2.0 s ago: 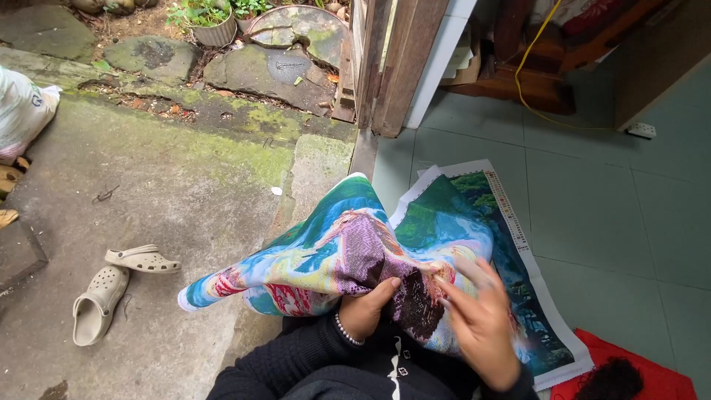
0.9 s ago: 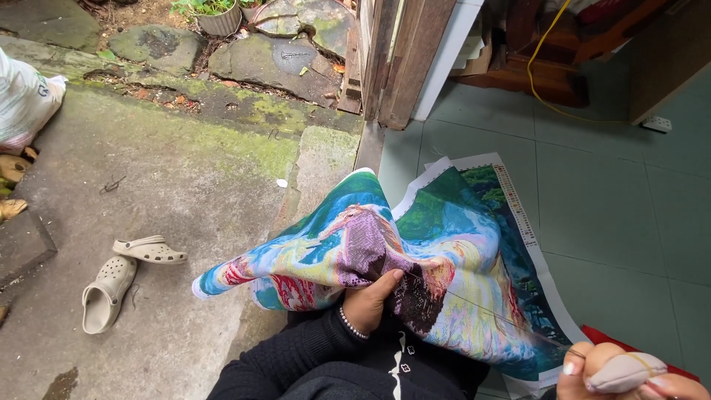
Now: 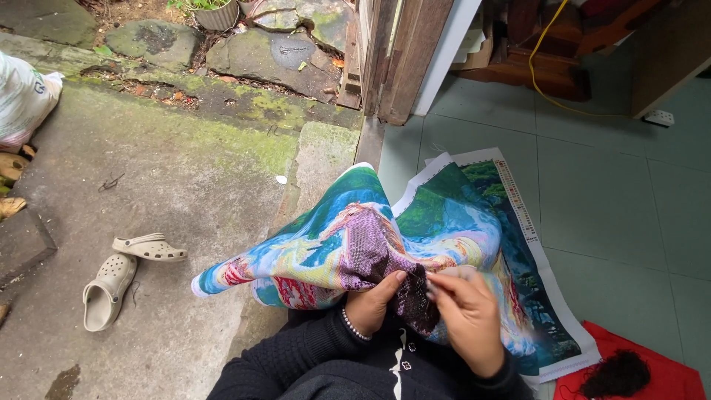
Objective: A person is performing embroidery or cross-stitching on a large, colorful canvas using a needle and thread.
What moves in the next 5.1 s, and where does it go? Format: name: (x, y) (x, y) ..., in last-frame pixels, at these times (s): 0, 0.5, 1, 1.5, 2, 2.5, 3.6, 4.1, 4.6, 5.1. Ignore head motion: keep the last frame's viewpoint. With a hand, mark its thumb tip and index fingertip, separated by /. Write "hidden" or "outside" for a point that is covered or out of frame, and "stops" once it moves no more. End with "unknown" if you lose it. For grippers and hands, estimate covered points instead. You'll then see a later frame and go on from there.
left hand: (401, 270)/(402, 255) (404, 273)/(405, 255) (407, 275)/(408, 256) (406, 272)/(410, 264) (408, 274)/(411, 265) (412, 280)/(413, 265) (404, 271)/(405, 253) (405, 274)/(408, 259) (408, 276)/(413, 258) (409, 277)/(416, 260)
right hand: (436, 288)/(429, 278) (423, 284)/(417, 277) (426, 286)/(419, 280) (423, 280)/(420, 275) (425, 280)/(419, 277) (429, 283)/(427, 272) (494, 354)/(485, 354) (425, 286)/(419, 277) (428, 288)/(420, 280) (428, 288)/(421, 283)

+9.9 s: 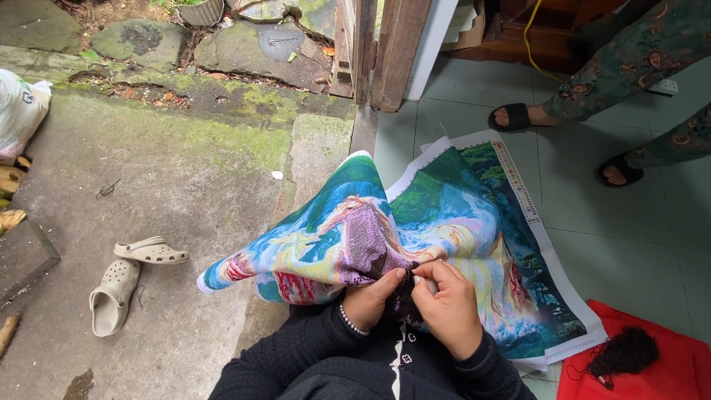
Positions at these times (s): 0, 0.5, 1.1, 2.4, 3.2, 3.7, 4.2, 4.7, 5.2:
left hand: (400, 268)/(402, 250) (400, 267)/(402, 252) (408, 271)/(399, 259) (408, 269)/(397, 252) (416, 269)/(406, 256) (409, 268)/(402, 257) (407, 269)/(401, 257) (405, 272)/(401, 262) (410, 274)/(405, 258)

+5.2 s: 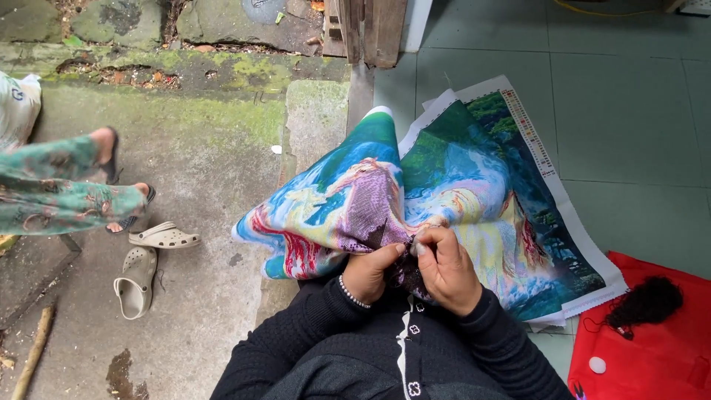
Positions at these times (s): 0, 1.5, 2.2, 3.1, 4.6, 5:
needle with dark thread: (416, 241) (429, 237) (408, 245) (409, 243) (416, 247) (411, 251)
right hand: (422, 244)/(421, 239) (444, 236)/(435, 234) (418, 250)/(412, 244) (414, 243)/(413, 241) (427, 256)/(419, 244) (419, 257)/(413, 248)

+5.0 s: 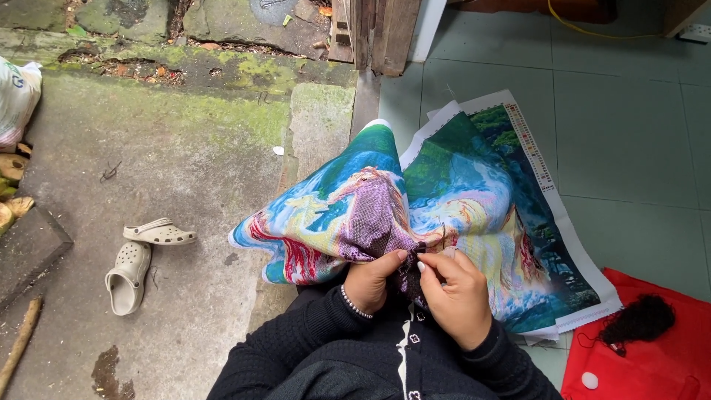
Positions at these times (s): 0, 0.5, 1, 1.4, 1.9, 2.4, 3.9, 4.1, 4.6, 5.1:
needle with dark thread: (417, 258) (419, 259) (417, 255) (415, 252) (415, 255) (416, 259) (432, 266) (428, 255) (422, 259) (421, 258)
left hand: (405, 252)/(404, 230) (408, 255)/(408, 232) (410, 253)/(412, 232) (405, 246)/(406, 237) (411, 249)/(404, 236) (408, 253)/(411, 243) (407, 252)/(406, 236) (407, 253)/(407, 233) (410, 255)/(415, 233) (410, 254)/(418, 236)
right hand: (425, 264)/(419, 255) (427, 265)/(421, 258) (425, 261)/(423, 261) (421, 257)/(418, 258) (420, 256)/(418, 256) (420, 262)/(427, 259) (456, 272)/(446, 265) (437, 262)/(432, 254) (430, 265)/(424, 256) (428, 261)/(426, 259)

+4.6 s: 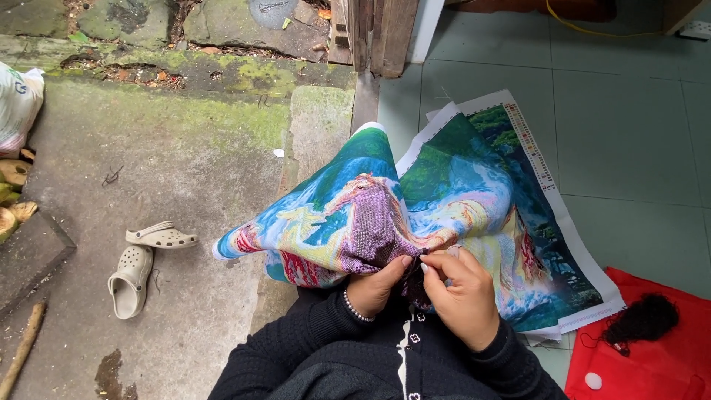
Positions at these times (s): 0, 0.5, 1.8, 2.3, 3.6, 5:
needle with dark thread: (420, 259) (419, 258) hidden (510, 245) (421, 258) (412, 250)
left hand: (408, 255)/(413, 233) (408, 254)/(416, 236) (411, 256)/(416, 234) (409, 257)/(411, 245) (407, 261)/(415, 256) (409, 246)/(403, 232)
right hand: (428, 266)/(422, 257) (426, 261)/(424, 260) (427, 261)/(405, 247) (578, 265)/(588, 261) (432, 263)/(424, 256) (423, 254)/(416, 249)

